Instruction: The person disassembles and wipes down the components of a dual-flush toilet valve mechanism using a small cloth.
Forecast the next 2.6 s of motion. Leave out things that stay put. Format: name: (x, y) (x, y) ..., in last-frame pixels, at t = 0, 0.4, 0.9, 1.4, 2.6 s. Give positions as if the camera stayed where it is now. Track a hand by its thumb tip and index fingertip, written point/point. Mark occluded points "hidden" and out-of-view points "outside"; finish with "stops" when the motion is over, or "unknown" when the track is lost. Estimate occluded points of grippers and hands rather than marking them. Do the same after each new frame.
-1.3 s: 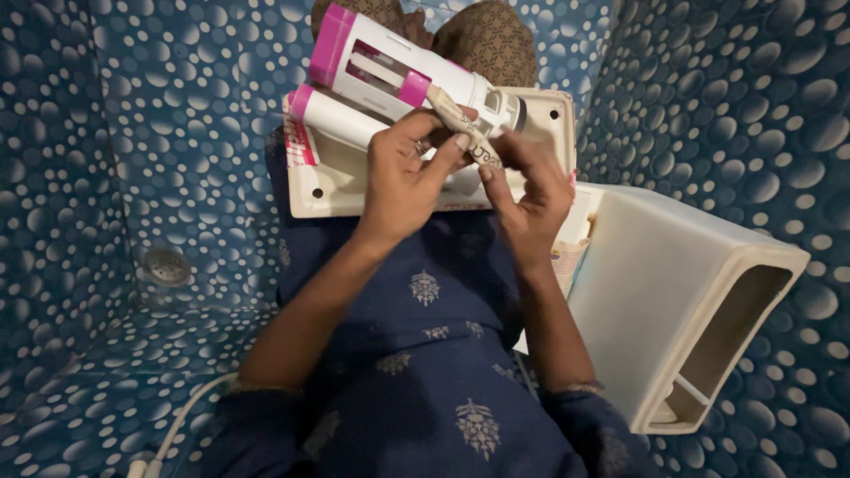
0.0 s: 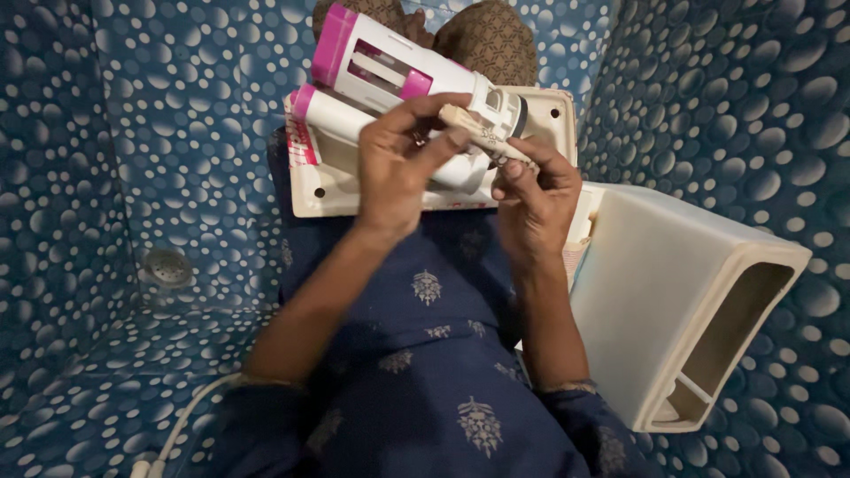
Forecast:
small patterned cream cloth: (489, 139) (485, 140) (514, 131) (545, 65) (603, 137)
white and pink flush valve: (398, 90) (398, 90) (398, 90) (395, 93) (411, 35)
left hand: (465, 136)/(461, 104) (462, 139)/(459, 114) (473, 127)/(469, 108) (402, 179)/(319, 141) (447, 107)/(422, 78)
right hand: (508, 151)/(507, 129) (508, 158)/(505, 141) (536, 148)/(534, 115) (562, 84)/(570, 71) (618, 143)/(634, 143)

